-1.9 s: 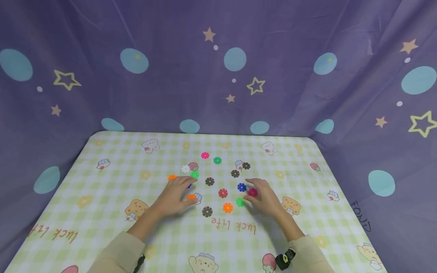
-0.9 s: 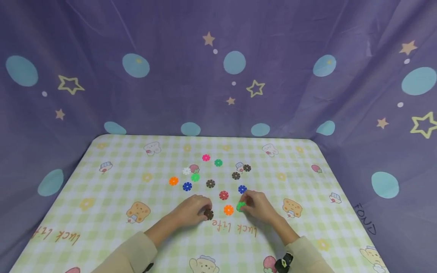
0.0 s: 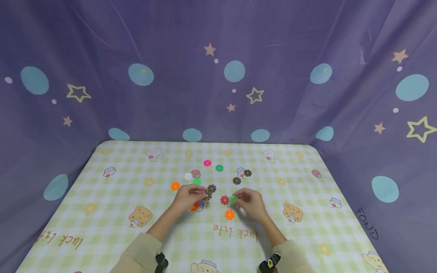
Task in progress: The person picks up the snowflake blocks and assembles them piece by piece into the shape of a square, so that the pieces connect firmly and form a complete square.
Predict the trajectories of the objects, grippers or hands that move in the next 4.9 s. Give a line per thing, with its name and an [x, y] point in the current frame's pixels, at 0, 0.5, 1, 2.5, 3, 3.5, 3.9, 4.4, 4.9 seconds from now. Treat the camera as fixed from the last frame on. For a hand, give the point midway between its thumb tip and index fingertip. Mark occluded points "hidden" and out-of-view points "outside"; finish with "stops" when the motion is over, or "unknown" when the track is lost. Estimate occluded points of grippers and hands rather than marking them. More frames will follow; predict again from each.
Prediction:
light green snowflake block: [233, 199] [228, 193] [223, 191] [215, 195] [216, 193] [215, 194] [212, 196] [208, 194] [208, 195]
right hand: [229, 199] [224, 192] [219, 191] [213, 195] [214, 193] [213, 195] [220, 199] [223, 211] [222, 216]

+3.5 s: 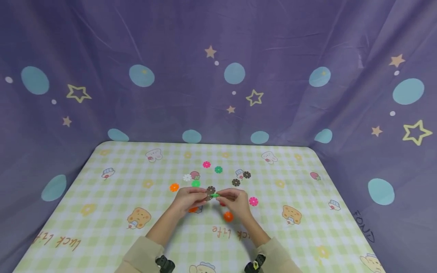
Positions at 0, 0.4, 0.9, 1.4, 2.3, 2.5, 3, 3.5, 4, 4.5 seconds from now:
orange snowflake block: [228, 216] [228, 216] [228, 216] [228, 216] [226, 211] [225, 209] [222, 203] stops
right hand: [212, 196] [219, 200] [222, 212] [221, 217] [221, 209] [221, 207] [218, 200] stops

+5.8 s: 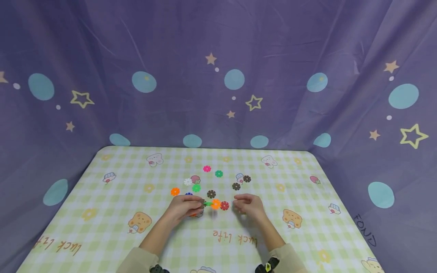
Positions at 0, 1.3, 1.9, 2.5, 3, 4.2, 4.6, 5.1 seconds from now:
pink snowflake block: hidden [254, 206] [242, 206] [233, 200] [227, 202] [226, 201] [222, 200] [219, 199]
right hand: [230, 200] [247, 206] [237, 206] [230, 201] [225, 202] [222, 202] [224, 201] [230, 197]

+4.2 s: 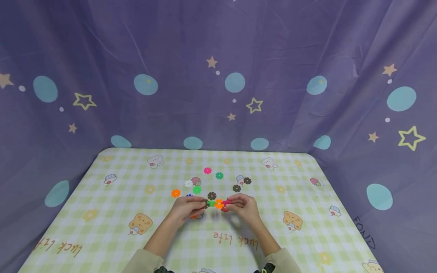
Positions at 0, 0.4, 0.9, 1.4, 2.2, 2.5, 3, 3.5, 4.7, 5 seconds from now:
brown snowflake block: [207, 203] [202, 202] [199, 201] [198, 202] [199, 202] [199, 202] [199, 203] [201, 202] [202, 198] [202, 194]
orange snowflake block: [219, 204] [215, 202] [212, 201] [211, 202] [211, 202] [211, 202] [212, 202] [213, 203] [213, 205] [210, 206]
pink snowflake block: [227, 202] [222, 201] [219, 200] [219, 201] [219, 201] [219, 202] [220, 202] [220, 202] [218, 209] [214, 211]
blue snowflake block: [243, 200] [243, 200] [243, 200] [243, 201] [242, 203] [237, 205] [230, 204] [229, 203] [224, 213] [219, 218]
left hand: [200, 202] [196, 200] [192, 199] [192, 199] [192, 199] [192, 200] [193, 200] [194, 200] [197, 194] [197, 189]
right hand: [222, 204] [224, 202] [231, 198] [236, 200] [235, 202] [232, 204] [227, 201] [226, 199] [221, 210] [216, 216]

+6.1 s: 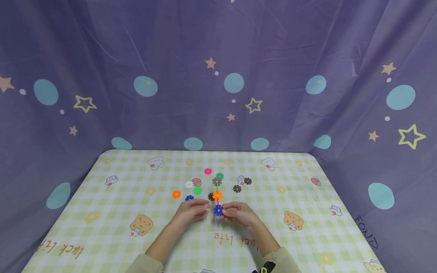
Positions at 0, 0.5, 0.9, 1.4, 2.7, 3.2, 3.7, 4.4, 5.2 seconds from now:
brown snowflake block: [216, 181] [214, 182] [212, 182] [205, 179] [205, 182] [206, 182] [204, 180] [201, 177] [198, 178]
light green snowflake block: [217, 188] [215, 188] [212, 189] [205, 186] [205, 188] [206, 188] [204, 186] [202, 183] [199, 184]
orange snowflake block: [217, 196] [215, 195] [213, 196] [206, 192] [205, 194] [206, 194] [204, 192] [202, 189] [199, 190]
pink snowflake block: [218, 203] [216, 203] [214, 203] [207, 198] [206, 200] [206, 200] [205, 199] [203, 196] [199, 196]
blue snowflake block: [218, 211] [217, 211] [214, 210] [207, 205] [206, 208] [207, 207] [206, 206] [204, 204] [200, 203]
red snowflake block: hidden hidden hidden [224, 208] [219, 206] [215, 206] [214, 207] [211, 202] [207, 202]
right hand: [216, 210] [214, 210] [214, 210] [219, 207] [216, 207] [214, 206] [211, 206] [216, 198] [228, 194]

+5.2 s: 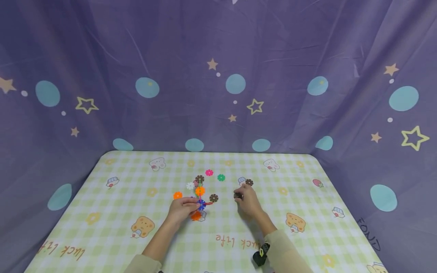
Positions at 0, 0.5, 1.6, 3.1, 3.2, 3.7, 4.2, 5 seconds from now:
brown snowflake block: [199, 179] [200, 180] [201, 182] [193, 176] [190, 175] [183, 172] [181, 174] [185, 180]
light green snowflake block: [200, 185] [200, 185] [201, 187] [194, 182] [191, 181] [183, 178] [181, 179] [185, 185]
orange snowflake block: [200, 191] [200, 192] [201, 193] [194, 188] [191, 187] [184, 184] [182, 185] [186, 190]
pink snowflake block: [201, 198] [201, 198] [201, 199] [194, 194] [191, 193] [185, 190] [182, 191] [186, 196]
blue snowflake block: [201, 205] [202, 205] [203, 205] [195, 201] [192, 200] [186, 196] [184, 198] [187, 203]
red snowflake block: [209, 203] [209, 204] [209, 204] [202, 201] [199, 199] [193, 195] [191, 196] [194, 201]
brown snowflake block: [238, 195] [231, 207] [218, 205] [209, 201] [206, 198] [200, 194] [197, 195] [201, 201]
orange snowflake block: [196, 216] [196, 216] [196, 216] [196, 216] [196, 216] [196, 216] [198, 220] [211, 209]
left hand: [195, 203] [195, 204] [196, 204] [188, 200] [185, 198] [178, 195] [176, 196] [179, 202]
right hand: [229, 195] [223, 209] [216, 203] [208, 200] [204, 203] [190, 215] [192, 221] [205, 209]

